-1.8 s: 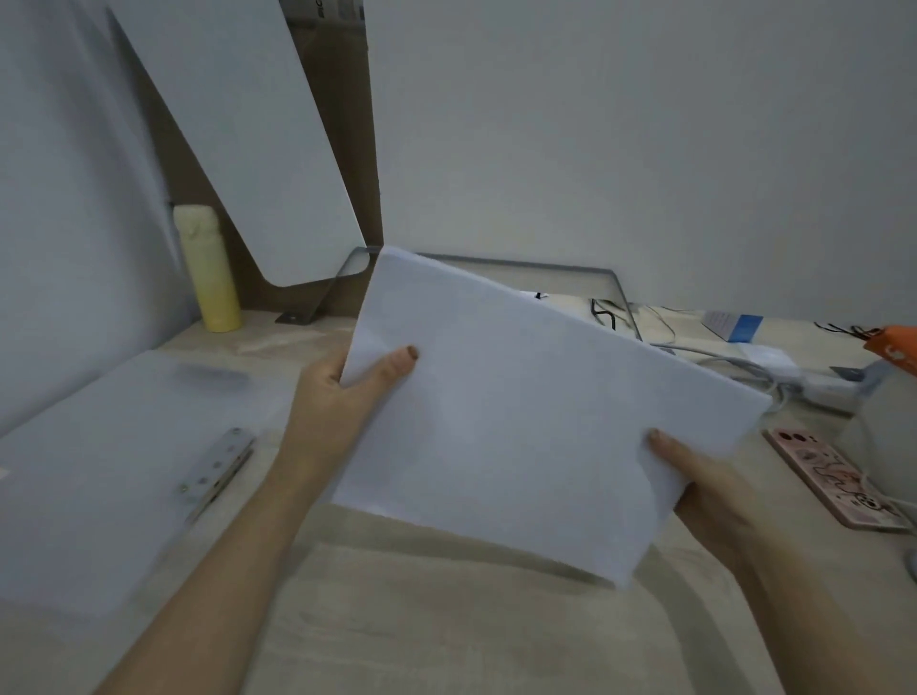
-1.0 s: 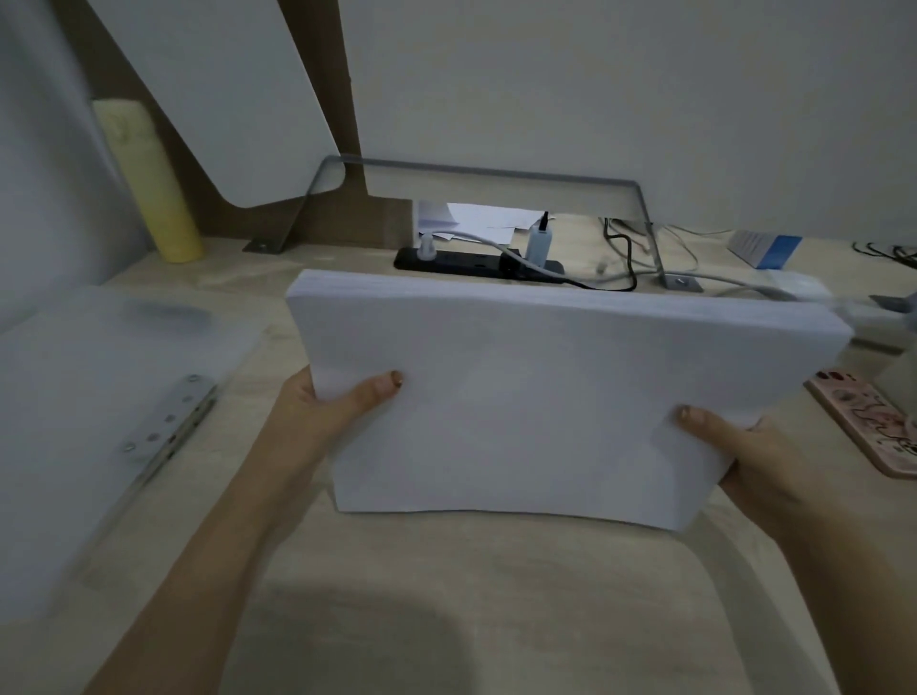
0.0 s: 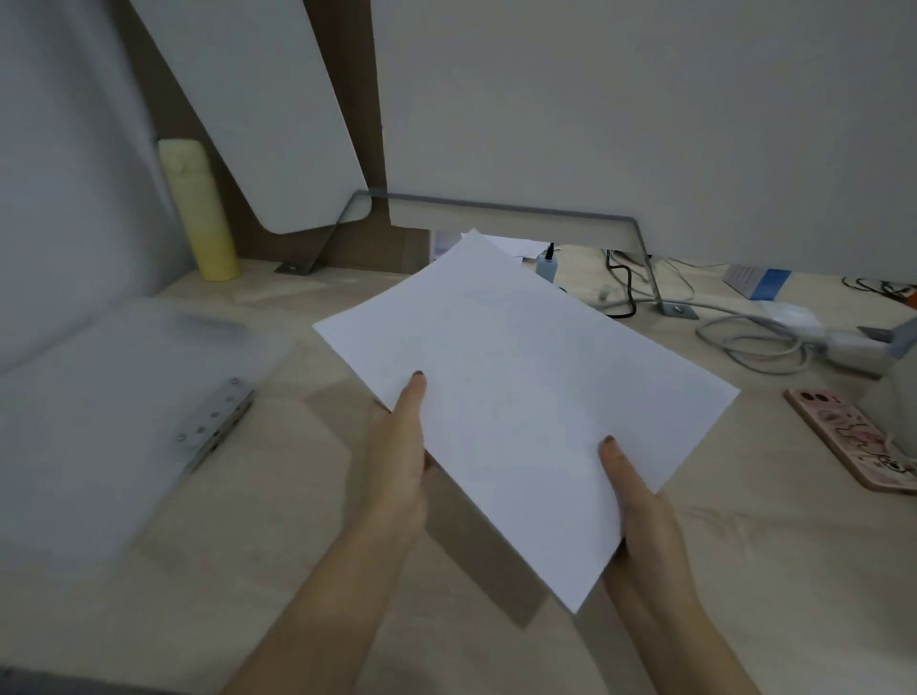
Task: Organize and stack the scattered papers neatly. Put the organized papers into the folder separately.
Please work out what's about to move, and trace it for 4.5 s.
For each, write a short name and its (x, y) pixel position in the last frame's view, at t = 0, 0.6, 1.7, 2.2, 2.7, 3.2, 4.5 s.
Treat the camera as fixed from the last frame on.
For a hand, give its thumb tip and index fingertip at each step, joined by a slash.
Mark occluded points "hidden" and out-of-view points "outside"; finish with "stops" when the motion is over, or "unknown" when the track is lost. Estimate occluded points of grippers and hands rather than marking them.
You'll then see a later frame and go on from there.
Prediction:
stack of white paper: (523, 398) (589, 313) (743, 473) (832, 519) (826, 512) (880, 506) hidden
left hand: (423, 370)/(430, 366) (448, 289)/(435, 248) (585, 392)/(591, 411) (662, 456)/(664, 479) (672, 451)/(678, 470) (704, 469)/(711, 457) (43, 427)/outside
right hand: (602, 441)/(583, 417) (663, 349)/(647, 332) (749, 440)/(742, 438) (812, 489)/(821, 501) (813, 486)/(846, 479) (783, 485)/(789, 450) (198, 446)/(240, 417)

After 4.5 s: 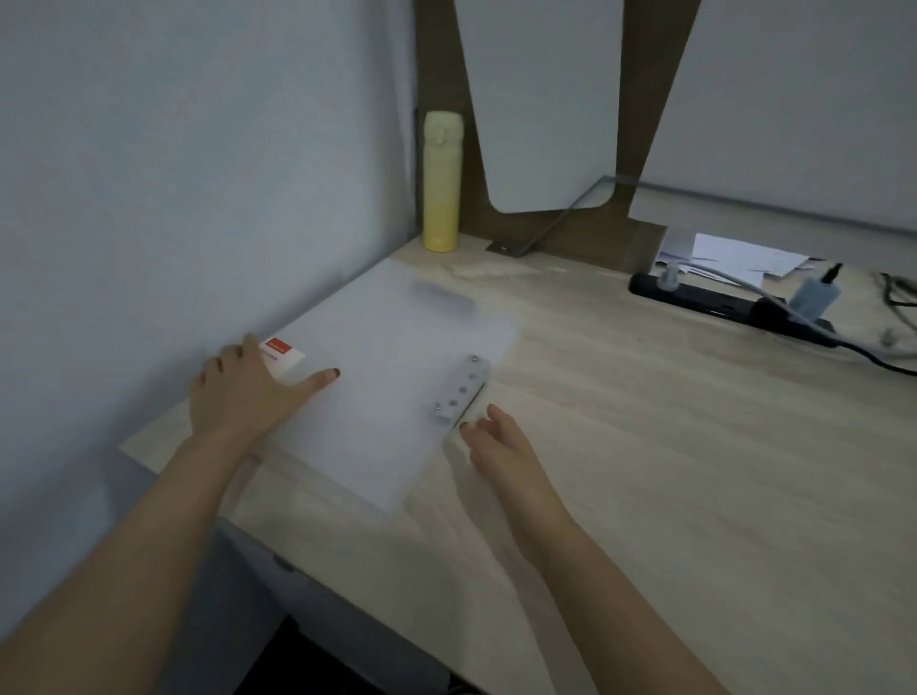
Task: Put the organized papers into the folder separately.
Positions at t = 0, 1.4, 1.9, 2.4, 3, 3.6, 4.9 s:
translucent clip folder: (380, 373) (808, 560) (774, 513) (651, 487) (653, 498) stops
left hand: (332, 368)/(246, 338) (674, 574)/(631, 485) (615, 375)/(662, 446) (432, 397)/(445, 407) (445, 380)/(462, 398) (462, 335)/(461, 379) (738, 451)/(703, 397)
right hand: (461, 423)/(484, 399) outside (787, 435)/(752, 361) (691, 498)/(684, 463) (729, 519)/(734, 474) (738, 529)/(725, 473) (748, 422)/(741, 407)

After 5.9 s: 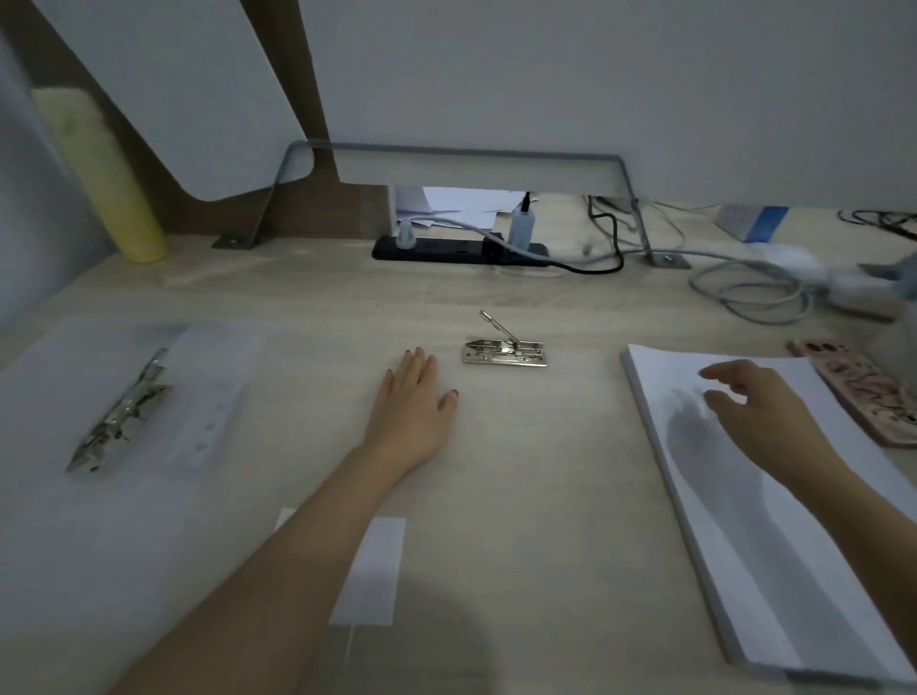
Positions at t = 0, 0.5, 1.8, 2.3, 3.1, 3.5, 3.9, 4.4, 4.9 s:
stack of white paper: (788, 494) (788, 494) (818, 501) (810, 501) (812, 503) (770, 480) stops
sheaf of white paper: hidden hidden hidden hidden hidden (839, 506) (845, 501) (719, 486) (508, 540)
left hand: (451, 384)/(431, 347) (583, 347)/(564, 308) (703, 426)/(707, 437) (683, 476)/(708, 438) (681, 480)/(704, 439) (698, 454)/(717, 440) (725, 447)/(700, 456) (601, 435)/(626, 418) (408, 484)/(411, 478)
right hand: (707, 389)/(699, 368) (734, 452)/(729, 429) (722, 430)/(705, 423) (686, 444)/(694, 421) (701, 438)/(689, 413) (712, 437)/(689, 435) (725, 429)/(704, 446) (822, 427)/(802, 417) (605, 470)/(611, 489)

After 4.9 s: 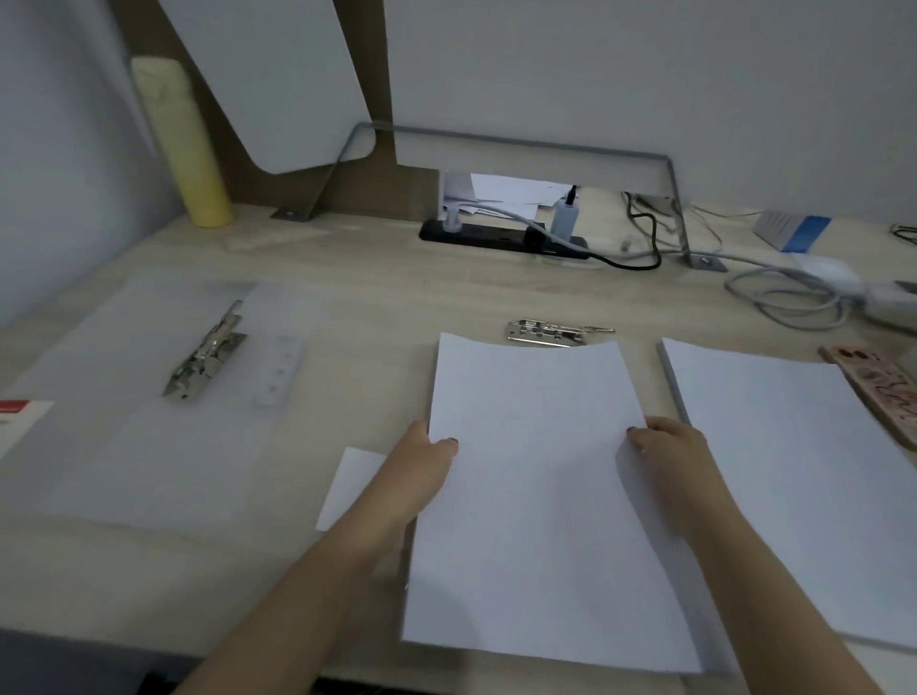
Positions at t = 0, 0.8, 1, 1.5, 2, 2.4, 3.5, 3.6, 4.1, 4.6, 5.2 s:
stack of white paper: (810, 473) (810, 473) (810, 473) (810, 473) (810, 473) (810, 473) (810, 473) (810, 473) (810, 473) (810, 473) (836, 484)
sheaf of white paper: (547, 487) (549, 455) (545, 454) (547, 454) (545, 454) (546, 451) stops
left hand: (453, 437)/(453, 434) (439, 408)/(434, 409) (440, 403)/(432, 399) (444, 403)/(439, 391) (439, 404)/(434, 388) (458, 417)/(494, 370) (517, 421)/(498, 363) (518, 421)/(499, 365) (517, 408)/(495, 388) (528, 402)/(505, 364) (716, 424)/(697, 420)
right hand: (635, 441)/(640, 457) (639, 414)/(626, 419) (634, 408)/(637, 386) (634, 410)/(635, 387) (634, 412)/(632, 391) (637, 413)/(633, 393) (562, 332)/(533, 288) (557, 341)/(526, 295) (537, 345)/(523, 306) (668, 384)/(660, 352) (772, 451)/(744, 438)

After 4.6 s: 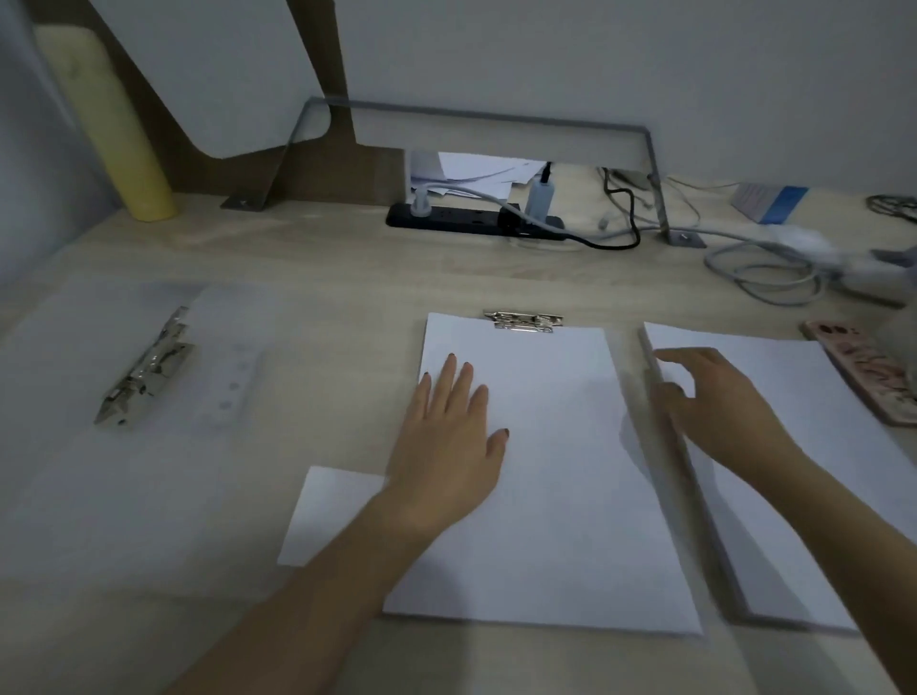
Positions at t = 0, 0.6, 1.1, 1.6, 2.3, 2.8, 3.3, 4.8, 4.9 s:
stack of white paper: (802, 466) (854, 489) (894, 495) outside outside outside outside hidden hidden
translucent clip folder: (365, 437) (365, 437) (365, 437) (365, 437) (365, 437) (365, 437) (365, 437) (420, 433) (416, 432)
sheaf of white paper: hidden hidden hidden hidden hidden (853, 486) (834, 474) (299, 417) (302, 415)
left hand: (519, 413)/(492, 367) (719, 426)/(696, 418) (754, 410)/(765, 417) (790, 413)/(801, 412) (786, 416)/(806, 408) (788, 435)/(765, 449) (716, 449)/(713, 434) (154, 305)/(185, 309) (147, 304)/(175, 306)
right hand: (666, 382)/(656, 348) (775, 450)/(745, 435) (758, 430)/(747, 427) (781, 424)/(747, 431) (782, 426)/(751, 441) (782, 424)/(748, 451) (798, 436)/(785, 407) (351, 381)/(354, 371) (351, 382)/(356, 373)

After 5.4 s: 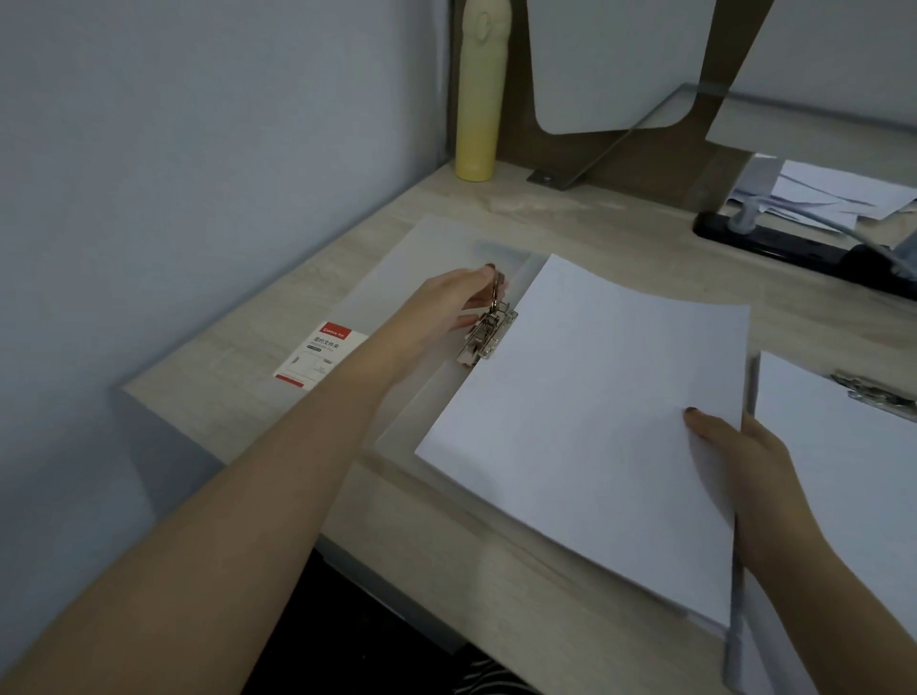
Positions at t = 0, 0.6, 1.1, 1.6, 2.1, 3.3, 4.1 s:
sheaf of white paper: (609, 416) (618, 412) (608, 410) (603, 417) (604, 419) (602, 418) (614, 396)
left hand: (491, 269)/(511, 287) (502, 247)/(505, 281) (532, 264)/(530, 274) (520, 246)/(531, 261) (479, 291)/(490, 299) (472, 349)/(490, 347) (546, 269)/(578, 256)

